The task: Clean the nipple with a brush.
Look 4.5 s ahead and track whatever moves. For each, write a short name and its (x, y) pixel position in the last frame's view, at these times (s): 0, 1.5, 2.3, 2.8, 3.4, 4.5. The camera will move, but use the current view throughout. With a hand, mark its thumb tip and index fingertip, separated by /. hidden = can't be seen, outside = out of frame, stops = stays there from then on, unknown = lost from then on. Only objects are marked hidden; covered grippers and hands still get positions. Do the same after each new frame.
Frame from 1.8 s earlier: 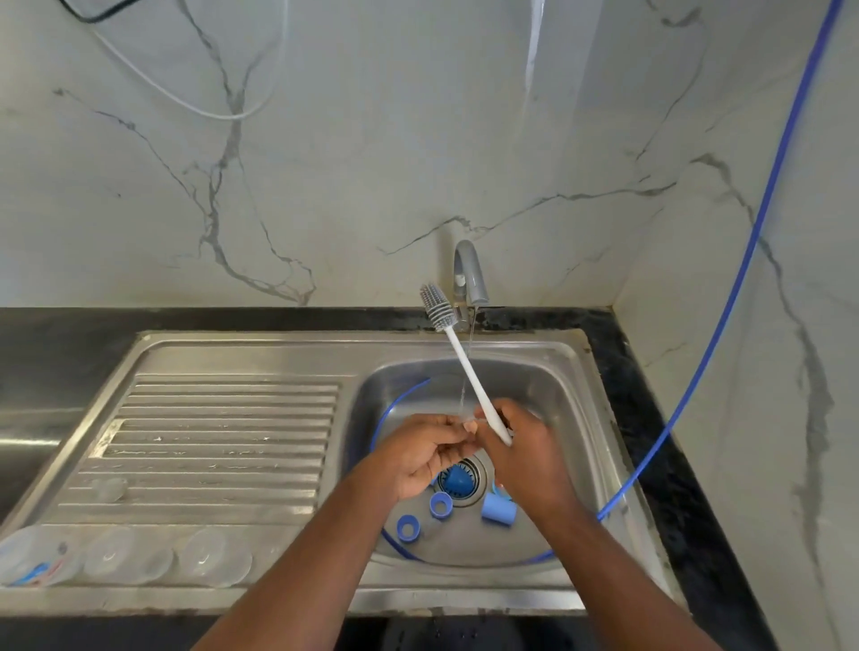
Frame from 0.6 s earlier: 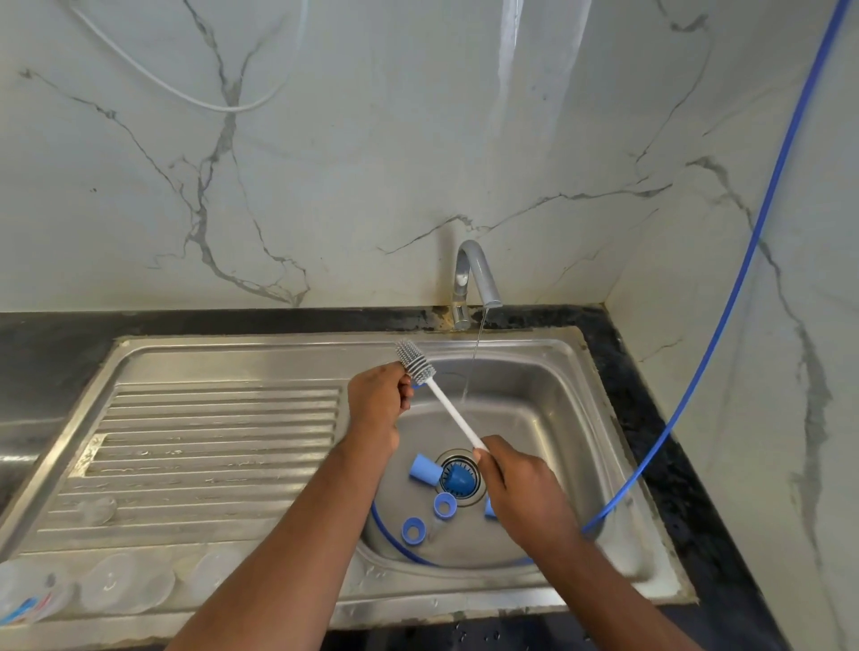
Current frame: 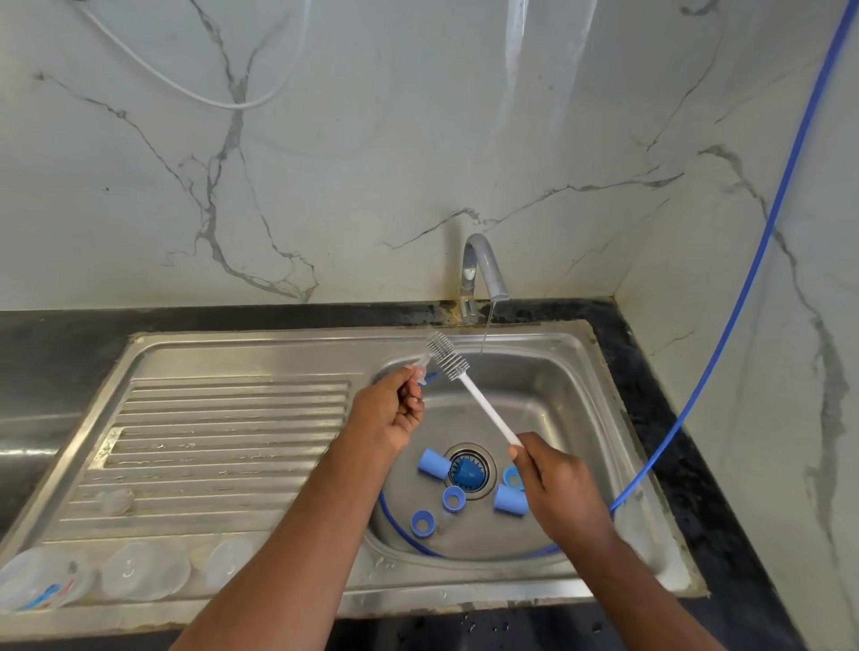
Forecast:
white and grey bottle brush: (511, 438) (485, 425) (487, 448) (493, 457) (525, 454) (501, 458)
clear silicone bottle nipple: (419, 369) (425, 367) (411, 366) (417, 363) (423, 374) (396, 383)
left hand: (416, 371)/(424, 373) (414, 367)/(429, 374) (401, 365)/(413, 372) (403, 362)/(416, 374) (437, 376)/(430, 390) (390, 368)/(399, 379)
right hand: (514, 451)/(517, 461) (489, 434)/(498, 458) (487, 455)/(493, 471) (496, 472)/(503, 486) (528, 465)/(535, 478) (508, 455)/(503, 472)

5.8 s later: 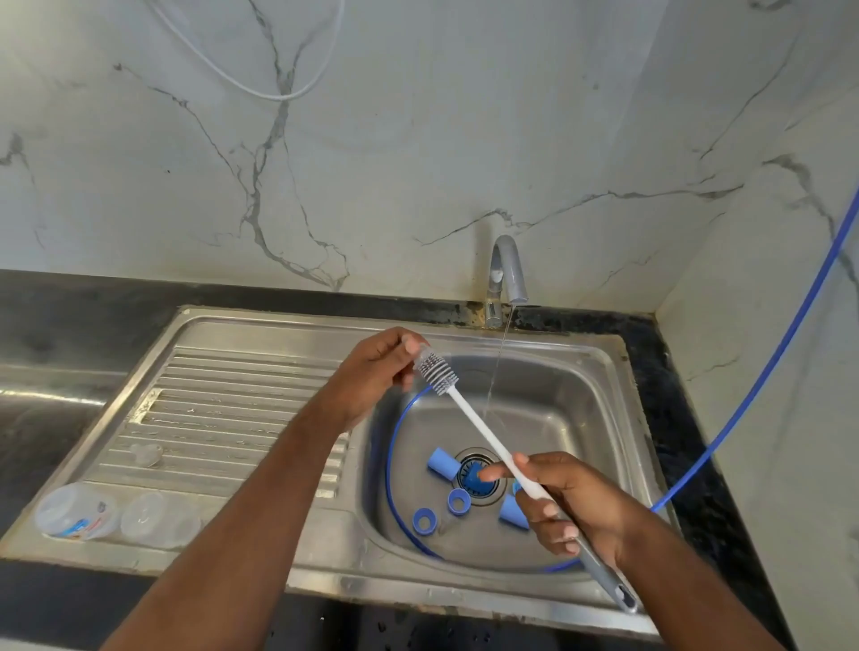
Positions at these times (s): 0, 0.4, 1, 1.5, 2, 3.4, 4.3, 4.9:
white and grey bottle brush: (523, 481) (507, 447) (490, 450) (493, 455) (608, 535) (707, 502) (687, 467) (687, 467)
clear silicone bottle nipple: (419, 354) (402, 358) (405, 355) (404, 364) (491, 440) (549, 468) (488, 355) (502, 364)
left hand: (415, 337)/(426, 353) (383, 322)/(407, 346) (394, 317)/(415, 351) (389, 336)/(408, 354) (500, 431)/(503, 440) (551, 459)/(554, 458) (490, 358)/(492, 351) (496, 360)/(505, 365)
right hand: (513, 458)/(484, 478) (490, 461)/(495, 448) (480, 447)/(477, 456) (493, 451)/(499, 468) (609, 531)/(611, 550) (712, 510)/(716, 502) (493, 361)/(493, 357) (509, 358)/(508, 363)

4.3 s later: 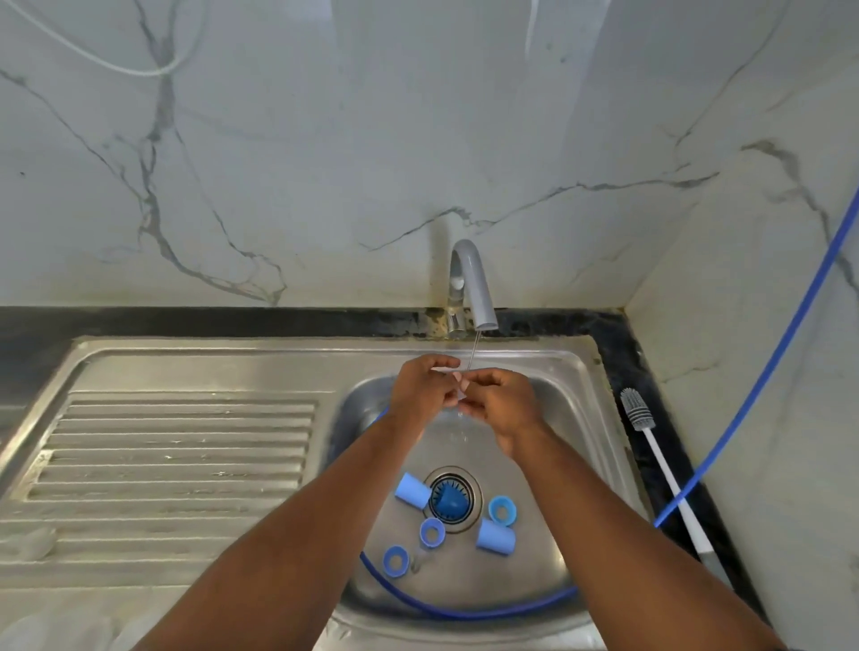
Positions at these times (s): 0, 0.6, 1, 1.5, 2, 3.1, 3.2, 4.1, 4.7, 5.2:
clear silicone bottle nipple: (454, 377) (470, 386) (463, 378) (450, 387) (469, 381) (462, 378) (465, 377) (469, 413) (427, 427) (250, 457)
left hand: (456, 380)/(458, 371) (463, 381)/(473, 386) (473, 378)/(469, 386) (458, 388)/(449, 384) (460, 375)/(467, 382) (430, 390)/(441, 387) (432, 393)/(442, 390) (467, 413)/(461, 399) (410, 425)/(410, 415) (220, 459)/(209, 455)
right hand: (460, 385)/(459, 379) (478, 379)/(477, 385) (468, 381)/(463, 376) (460, 392)/(452, 382) (477, 375)/(476, 374) (458, 388)/(460, 368) (458, 387)/(461, 369) (466, 402)/(462, 419) (419, 444)/(416, 423) (218, 476)/(220, 476)

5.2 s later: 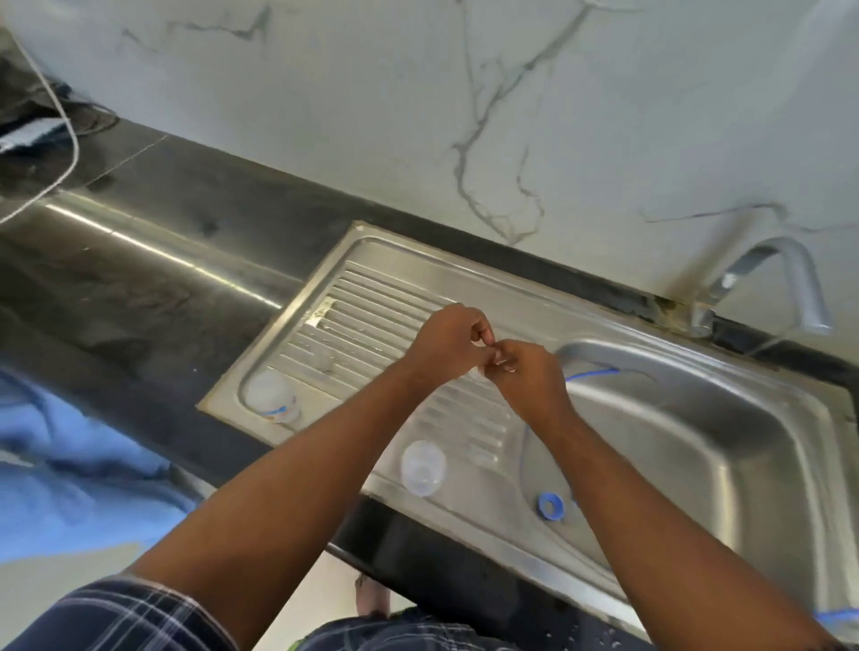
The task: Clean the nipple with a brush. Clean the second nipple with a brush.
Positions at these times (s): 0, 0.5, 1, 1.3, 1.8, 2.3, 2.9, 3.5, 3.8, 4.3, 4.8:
clear silicone bottle nipple: (499, 362) (370, 378) stops
clear silicone bottle nipple: hidden hidden hidden hidden hidden (575, 498) (706, 380) (719, 374) (707, 379) (727, 367) (728, 365)
left hand: (494, 353)/(487, 346) (379, 305)/(376, 312) (446, 307)/(442, 314) (587, 377)/(581, 382) (596, 440)/(594, 447) (586, 439)/(586, 445) (704, 383)/(705, 377) (715, 350)/(709, 379) (701, 359)/(704, 380) (686, 379)/(693, 384) (672, 365)/(678, 374)
right hand: (483, 366)/(483, 366) (374, 375)/(366, 370) (435, 369)/(431, 370) (622, 456)/(611, 457) (597, 500)/(593, 501) (582, 497)/(583, 497) (693, 389)/(705, 377) (725, 376)/(723, 373) (711, 383)/(718, 380) (708, 366)/(723, 355) (704, 372)/(722, 356)

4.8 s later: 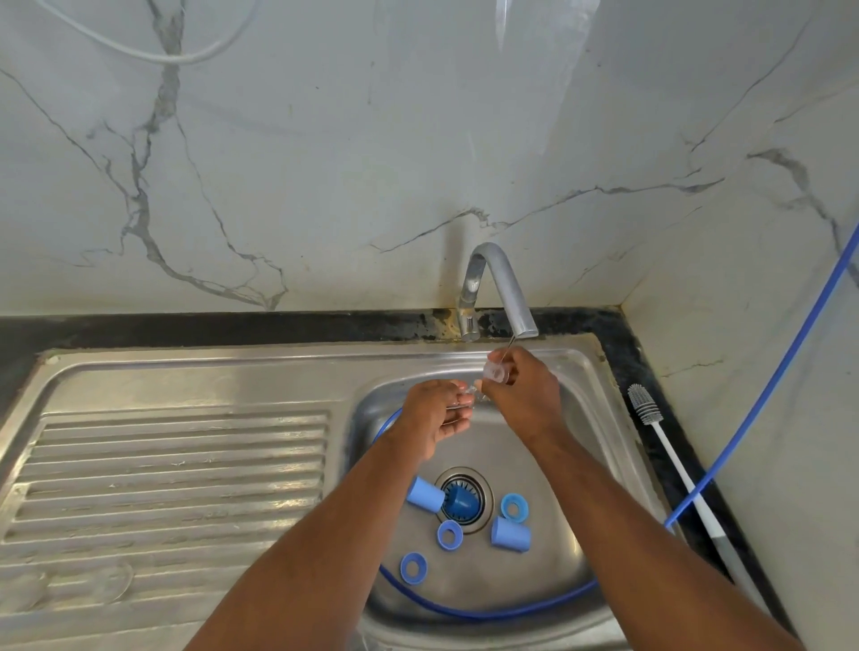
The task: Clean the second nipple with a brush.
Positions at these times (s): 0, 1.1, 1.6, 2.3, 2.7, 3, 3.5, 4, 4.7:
white and grey bottle brush: (690, 486) (690, 486) (704, 510) outside outside (586, 569) (555, 534) (552, 511) (545, 534)
clear silicone bottle nipple: (495, 370) (553, 467) (628, 513) (638, 565) (562, 515) (532, 491) (478, 457) (496, 451) (461, 443)
left hand: (457, 384)/(466, 389) (540, 461)/(546, 474) (619, 515)/(632, 518) (640, 573)/(647, 579) (564, 513)/(571, 515) (536, 489)/(535, 493) (482, 456)/(492, 463) (501, 450)/(505, 455) (460, 443)/(473, 444)
right hand: (480, 385)/(487, 364) (540, 478)/(540, 452) (722, 523)/(721, 511) outside outside (600, 622)/(607, 610) (573, 573)/(578, 567) (568, 543)/(577, 554) (554, 552)/(565, 571)

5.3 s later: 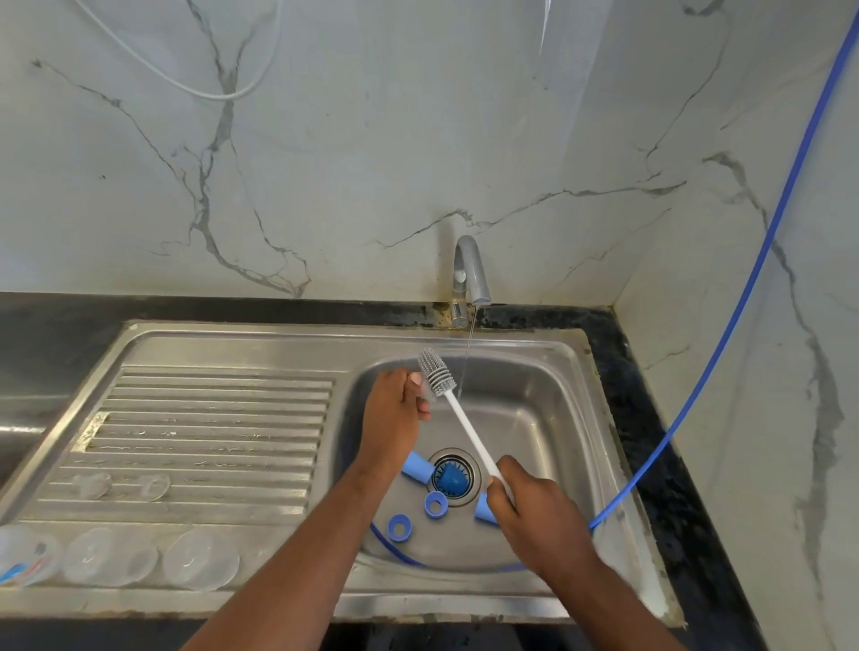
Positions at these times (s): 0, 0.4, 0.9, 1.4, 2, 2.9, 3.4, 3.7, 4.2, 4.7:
white and grey bottle brush: (489, 462) (479, 483) (499, 472) (507, 473) (510, 473) (506, 465) (510, 463) (497, 486) (510, 481) (620, 550)
clear silicone bottle nipple: (417, 384) (398, 371) (415, 377) (399, 391) (389, 408) (400, 397) (405, 392) (414, 375) (418, 382) (493, 427)
left hand: (411, 372)/(421, 390) (390, 364)/(401, 375) (411, 362)/(417, 371) (405, 394)/(397, 378) (383, 385)/(400, 405) (391, 370)/(413, 384) (392, 366)/(419, 378) (401, 353)/(417, 368) (405, 355)/(418, 368) (496, 416)/(503, 418)
right hand: (492, 480)/(503, 487) (481, 495)/(491, 499) (502, 490)/(513, 497) (507, 484)/(512, 486) (518, 499)/(517, 474) (503, 502)/(499, 476) (512, 497)/(506, 473) (495, 463)/(476, 475) (505, 481)/(489, 472) (616, 560)/(624, 579)

